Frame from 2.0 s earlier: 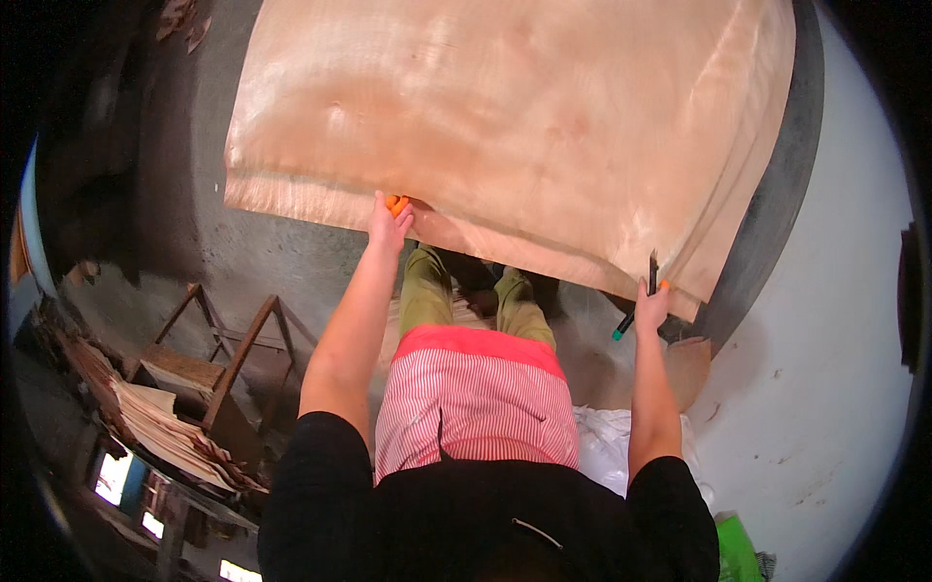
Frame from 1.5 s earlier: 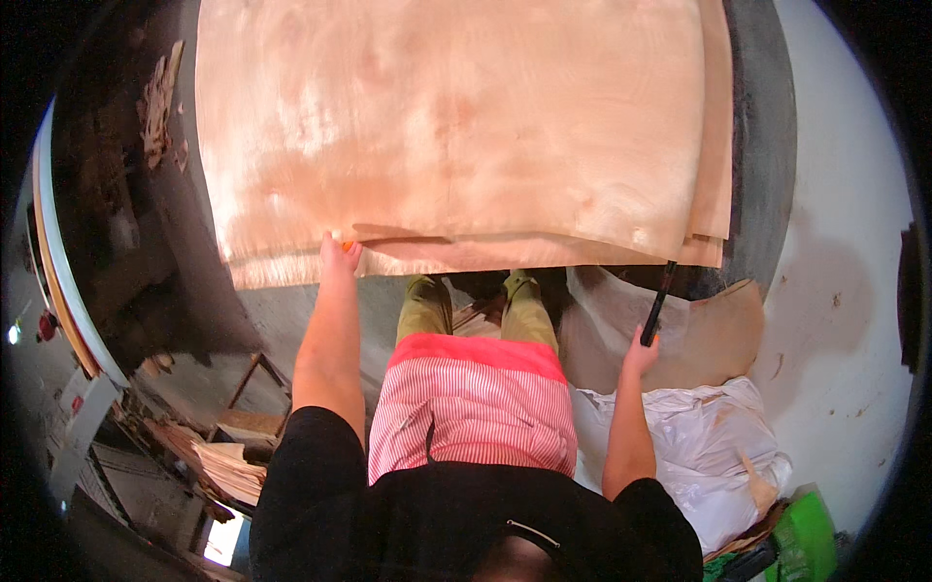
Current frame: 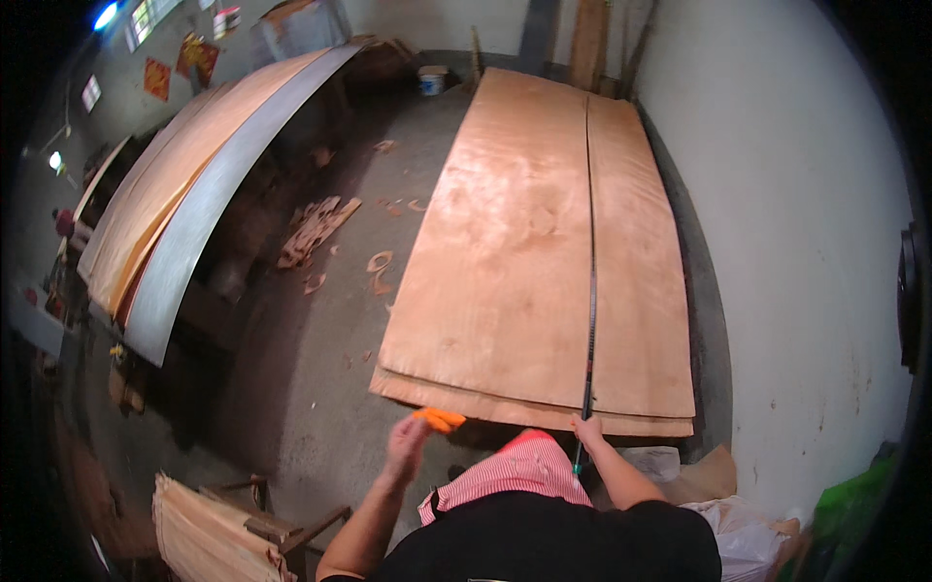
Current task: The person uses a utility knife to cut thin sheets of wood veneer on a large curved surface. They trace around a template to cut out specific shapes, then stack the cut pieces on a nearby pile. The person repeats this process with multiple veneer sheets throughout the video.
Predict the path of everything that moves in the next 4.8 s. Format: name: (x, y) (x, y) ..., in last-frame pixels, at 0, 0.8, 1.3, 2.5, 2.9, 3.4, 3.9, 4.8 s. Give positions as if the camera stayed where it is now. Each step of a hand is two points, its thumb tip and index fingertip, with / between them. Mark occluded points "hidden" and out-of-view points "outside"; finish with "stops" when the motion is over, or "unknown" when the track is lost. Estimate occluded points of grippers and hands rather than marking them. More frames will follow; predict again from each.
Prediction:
long black rod with green end cap: (593, 269) (429, 207) (316, 161) (214, 163) (193, 164) (199, 166) (225, 176) (192, 177)
dark utility knife: hidden hidden hidden hidden hidden hidden (213, 240) (241, 198)
large veneer sheet with knot hole and white tape: (204, 167) (204, 167) (204, 167) (135, 211) (129, 222) (124, 225) (162, 219) (195, 183)
right hand: (573, 417)/(575, 425) (403, 339)/(405, 345) (303, 275)/(306, 280) (237, 260)/(239, 261) (227, 257)/(230, 260) (216, 249)/(219, 252) (207, 249)/(209, 257) (245, 202)/(247, 197)

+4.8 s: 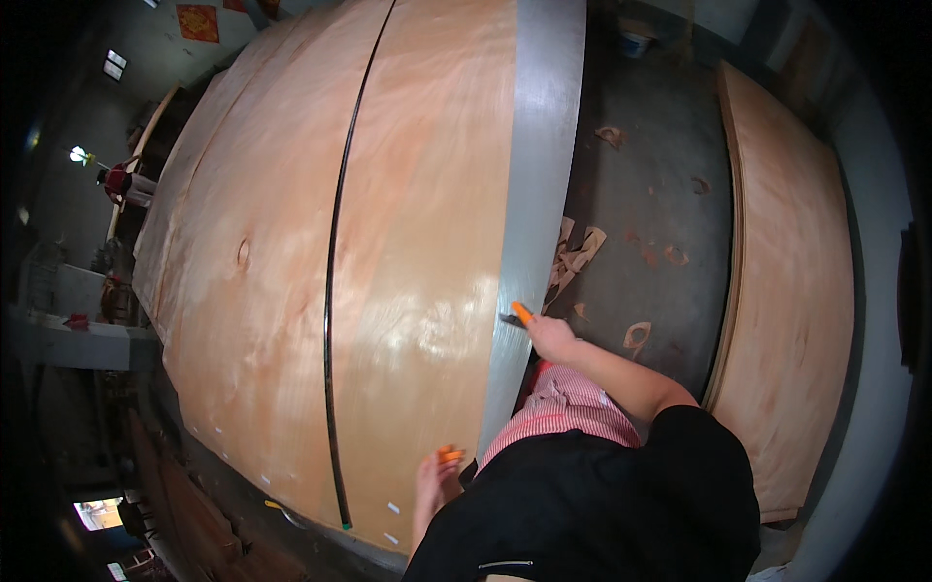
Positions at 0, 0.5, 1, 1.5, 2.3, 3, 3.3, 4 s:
long black rod with green end cap: (332, 240) (332, 240) (332, 240) (332, 240) (332, 240) (345, 272) (319, 296) (294, 295)
dark utility knife: (514, 320) (520, 257) (512, 149) (570, 246) (555, 247) (393, 236) (389, 233) (461, 227)
large veneer sheet with knot hole and white tape: (357, 247) (360, 210) (363, 186) (403, 209) (375, 220) (327, 286) stops
left hand: (430, 453)/(444, 451) (441, 408)/(457, 396) (445, 432)/(453, 423) (457, 495)/(464, 486) (410, 375)/(427, 372) (331, 305)/(345, 295) (312, 320)/(323, 308) (285, 308)/(294, 300)
right hand: (534, 339)/(528, 321) (510, 252)/(520, 255) (493, 144)/(498, 152) (551, 252)/(551, 256) (544, 246)/(539, 248) (392, 230)/(384, 238) (392, 229)/(392, 227) (464, 232)/(455, 227)

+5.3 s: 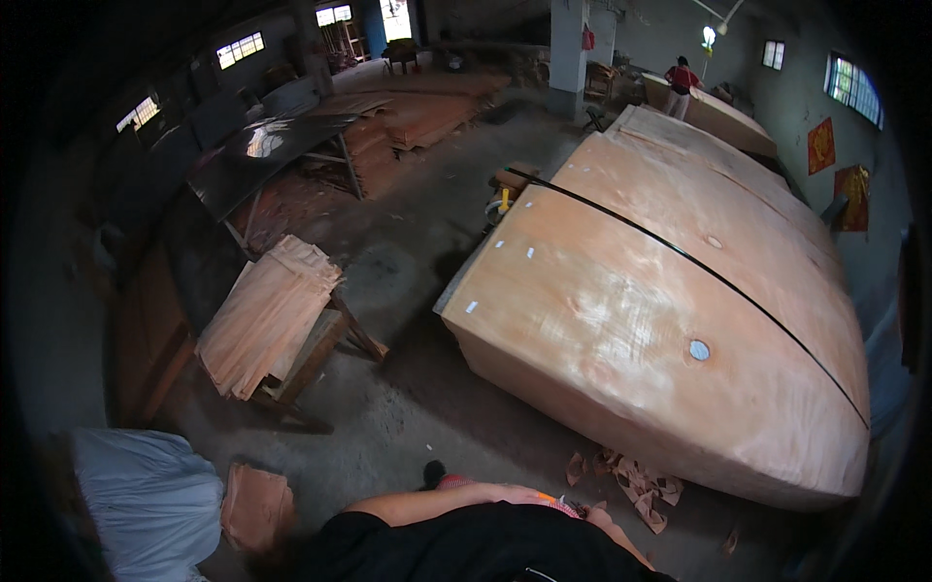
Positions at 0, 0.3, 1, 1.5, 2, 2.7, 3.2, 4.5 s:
dark utility knife: hidden hidden hidden hidden hidden (399, 429) (404, 442) (513, 490)
small rectangular veneer piece: (269, 316) (269, 316) (269, 316) (268, 315) (268, 314) (265, 327) (236, 265) (558, 253)
left hand: (544, 503)/(548, 502) (470, 471)/(481, 473) (362, 392)/(372, 387) (264, 328)/(244, 313) (257, 331)/(251, 319) (239, 320)/(240, 321) (204, 278)/(210, 281) (516, 218)/(517, 219)
right hand: (577, 517)/(580, 511) (541, 496)/(542, 491) (415, 378)/(418, 378) (388, 329)/(392, 330) (379, 382)/(381, 380) (395, 434)/(395, 435) (403, 445)/(402, 444) (504, 489)/(507, 486)

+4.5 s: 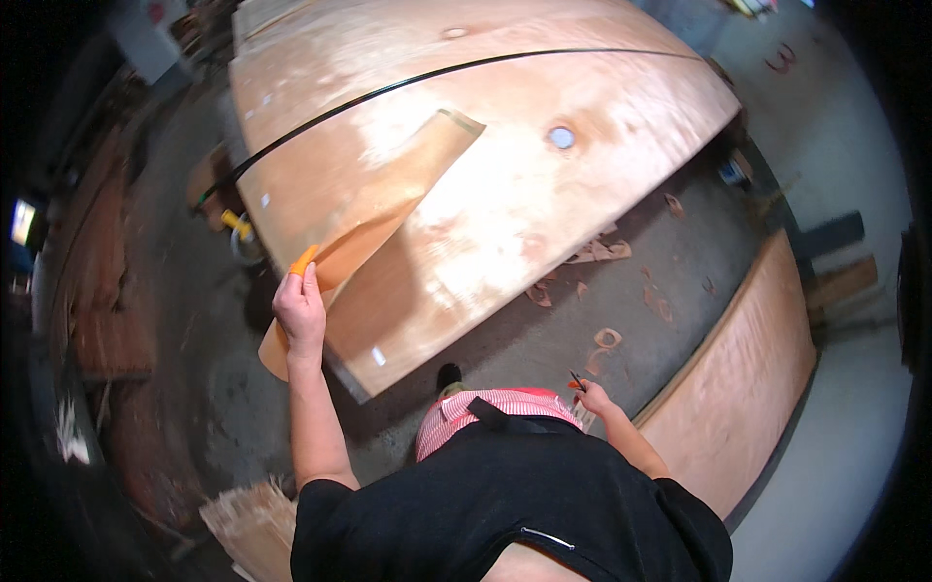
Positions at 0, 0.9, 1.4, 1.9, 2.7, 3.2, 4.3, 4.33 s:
dark utility knife: (580, 384) (648, 251) (655, 200) (594, 129) (587, 145) (547, 157) (539, 133) (537, 134)
small rectangular veneer piece: (371, 226) (549, 169) (543, 183) stops
left hand: (312, 267)/(310, 265) (553, 191)/(550, 184) (564, 192)/(549, 171) (557, 178)/(540, 157) (537, 156)/(519, 141) (528, 154)/(512, 142) (543, 151)/(515, 139) (543, 151)/(515, 139)
right hand: (577, 393)/(573, 388) (648, 256)/(644, 256) (655, 204)/(649, 203) (590, 135)/(589, 135) (583, 140)/(579, 142) (563, 160)/(558, 160) (547, 127)/(539, 130) (543, 128)/(536, 131)

